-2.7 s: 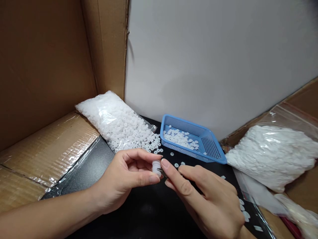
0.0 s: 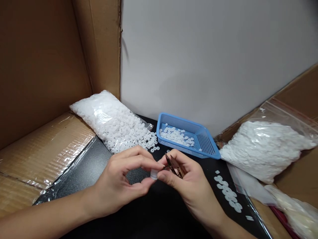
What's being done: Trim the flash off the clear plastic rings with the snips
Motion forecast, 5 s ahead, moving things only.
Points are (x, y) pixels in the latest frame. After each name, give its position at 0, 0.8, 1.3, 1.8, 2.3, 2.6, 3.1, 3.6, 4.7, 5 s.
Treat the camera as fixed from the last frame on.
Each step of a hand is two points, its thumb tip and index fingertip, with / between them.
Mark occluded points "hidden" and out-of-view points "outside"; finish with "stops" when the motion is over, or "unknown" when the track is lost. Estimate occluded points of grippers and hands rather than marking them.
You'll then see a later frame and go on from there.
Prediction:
small metal snips: (175, 167) (167, 164) (167, 164) (167, 164) (192, 141) (186, 140) (153, 159) (149, 162) (170, 164) (171, 166)
stack of clear plastic rings: (154, 175) (153, 175) (154, 175) (155, 175) (180, 136) hidden hidden hidden hidden hidden
stack of clear plastic rings: hidden hidden hidden hidden hidden hidden hidden (138, 161) (154, 171) (155, 176)
left hand: (155, 177)/(167, 171) (155, 179)/(153, 134) (153, 178)/(153, 135) (154, 179)/(153, 136) (141, 148)/(148, 143) (136, 154)/(138, 155) (137, 163)/(139, 160) (140, 164)/(137, 164) (157, 167)/(160, 175) (162, 173)/(166, 177)
right hand: (154, 172)/(161, 170) (154, 177)/(156, 167) (156, 165)/(156, 166) (156, 164)/(156, 165) (176, 136)/(179, 136) (175, 134)/(173, 136) (148, 160)/(147, 161) (139, 165)/(137, 165) (148, 190)/(151, 166) (149, 197)/(153, 170)

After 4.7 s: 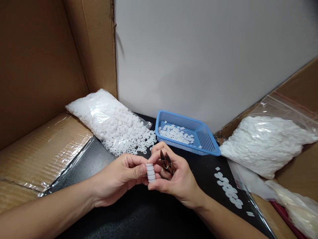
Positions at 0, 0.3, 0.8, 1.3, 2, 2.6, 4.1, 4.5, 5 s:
small metal snips: (167, 164) (168, 166) (169, 166) (172, 171) (172, 182) (167, 174) (189, 180) (171, 180) (176, 182)
stack of clear plastic rings: (151, 173) (151, 178) (151, 175) (150, 174) (149, 168) (145, 164) (155, 177) (154, 176) (158, 183)
left hand: (154, 168)/(157, 176) (159, 175)/(163, 178) (159, 177)/(162, 181) (158, 175)/(157, 184) (156, 167)/(156, 165) (153, 161)/(142, 159) (161, 176)/(160, 169) (158, 176)/(156, 167) (163, 181)/(160, 170)
right hand: (145, 192)/(148, 166) (145, 200)/(150, 171) (145, 197)/(151, 170) (145, 193)/(152, 169) (150, 172)/(148, 163) (145, 174)/(145, 162) (165, 181)/(165, 165) (152, 179)/(151, 172) (152, 189)/(156, 181)

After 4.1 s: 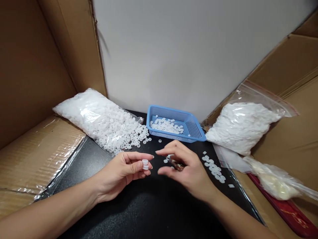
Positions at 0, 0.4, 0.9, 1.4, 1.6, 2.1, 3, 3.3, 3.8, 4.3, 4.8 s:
small metal snips: (175, 164) (160, 166) (163, 166) (161, 160) (155, 158) (151, 161) (151, 166) (158, 155) (150, 163) (148, 166) (147, 166)
stack of clear plastic rings: (146, 165) (145, 164) (147, 169) (142, 159) (141, 158) (141, 160) (143, 164) (142, 162) (138, 158) (136, 160) (137, 163)
left hand: (149, 163)/(150, 158) (146, 163)/(146, 157) (151, 166)/(150, 158) (147, 158)/(144, 156) (145, 156)/(142, 154) (145, 158)/(143, 158) (146, 160)/(144, 163) (147, 163)/(142, 157) (144, 162)/(137, 156) (143, 168)/(133, 166) (144, 169)/(133, 167)
right hand: (155, 168)/(155, 154) (143, 168)/(142, 161) (143, 175)/(146, 168) (161, 166)/(146, 140) (158, 161)/(145, 142) (158, 161)/(141, 147) (160, 162)/(143, 148) (162, 155)/(147, 144) (157, 168)/(145, 148) (153, 168)/(143, 150) (153, 167)/(143, 152)

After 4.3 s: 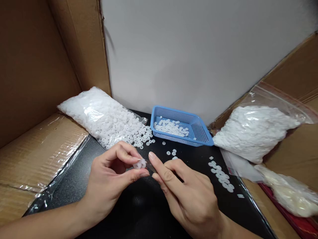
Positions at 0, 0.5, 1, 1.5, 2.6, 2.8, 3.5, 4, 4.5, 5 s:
small metal snips: (153, 171) (152, 171) (152, 172) (151, 173) (186, 181) (181, 175) (171, 173) (173, 173) (172, 171) (183, 126)
stack of clear plastic rings: (140, 164) (141, 167) (141, 168) (141, 170) (142, 158) (143, 159) (152, 175) (154, 172) (152, 174) (172, 125)
left hand: (147, 172)/(137, 170) (148, 174)/(136, 172) (148, 174)/(136, 173) (149, 175)/(136, 176) (147, 157)/(145, 150) (150, 158)/(142, 154) (158, 175)/(155, 160) (154, 163)/(157, 151) (156, 171)/(161, 153) (128, 131)/(129, 138)
right hand: (158, 173)/(147, 153) (158, 172)/(148, 156) (159, 172)/(148, 156) (159, 173)/(148, 157) (169, 176)/(171, 187) (169, 167)/(158, 172) (152, 176)/(148, 172) (155, 172)/(151, 169) (150, 178)/(151, 172) (171, 126)/(173, 124)

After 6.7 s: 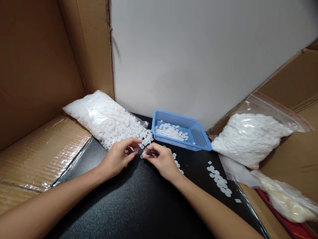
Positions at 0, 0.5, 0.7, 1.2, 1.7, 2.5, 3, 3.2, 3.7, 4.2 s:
small metal snips: (154, 153) (162, 149) (162, 154) (161, 164) (161, 167) (167, 161) (167, 162) (167, 161) (166, 168) (165, 168)
stack of clear plastic rings: (143, 155) (148, 152) (147, 159) (148, 161) (147, 166) (152, 165) (151, 167) (151, 166) (149, 173) (150, 174)
left hand: (137, 152)/(142, 145) (146, 159)/(143, 146) (152, 167)/(150, 152) (152, 162)/(151, 149) (153, 160)/(152, 148) (141, 152)/(147, 148) (148, 159)/(151, 154) (150, 156)/(155, 147) (155, 171)/(154, 155) (154, 166)/(156, 152)
right hand: (144, 155)/(146, 156) (145, 153)/(151, 152) (144, 160)/(152, 157) (144, 169)/(150, 158) (142, 176)/(147, 163) (146, 174)/(151, 160) (145, 177)/(149, 161) (146, 177)/(150, 162) (145, 182)/(148, 167) (145, 186)/(149, 168)

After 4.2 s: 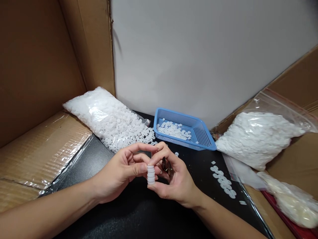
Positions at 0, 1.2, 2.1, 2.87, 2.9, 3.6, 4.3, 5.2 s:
small metal snips: (167, 168) (162, 167) (162, 167) (175, 160) (175, 160) (167, 169) (166, 169) (177, 146)
stack of clear plastic rings: (151, 175) (146, 168) (146, 168) (157, 165) (158, 166) (152, 176) (152, 174) (164, 142)
left hand: (155, 166)/(158, 151) (144, 150)/(147, 152) (144, 155)/(140, 164) (152, 207)/(147, 210) (153, 195)/(154, 199) (158, 171)/(153, 177) (157, 174)/(162, 178) (146, 149)/(146, 156)
right hand: (146, 187)/(150, 168) (148, 175)/(147, 167) (148, 174)/(146, 166) (154, 173)/(157, 159) (154, 174)/(157, 160) (150, 186)/(151, 169) (150, 186)/(150, 167) (161, 145)/(165, 138)

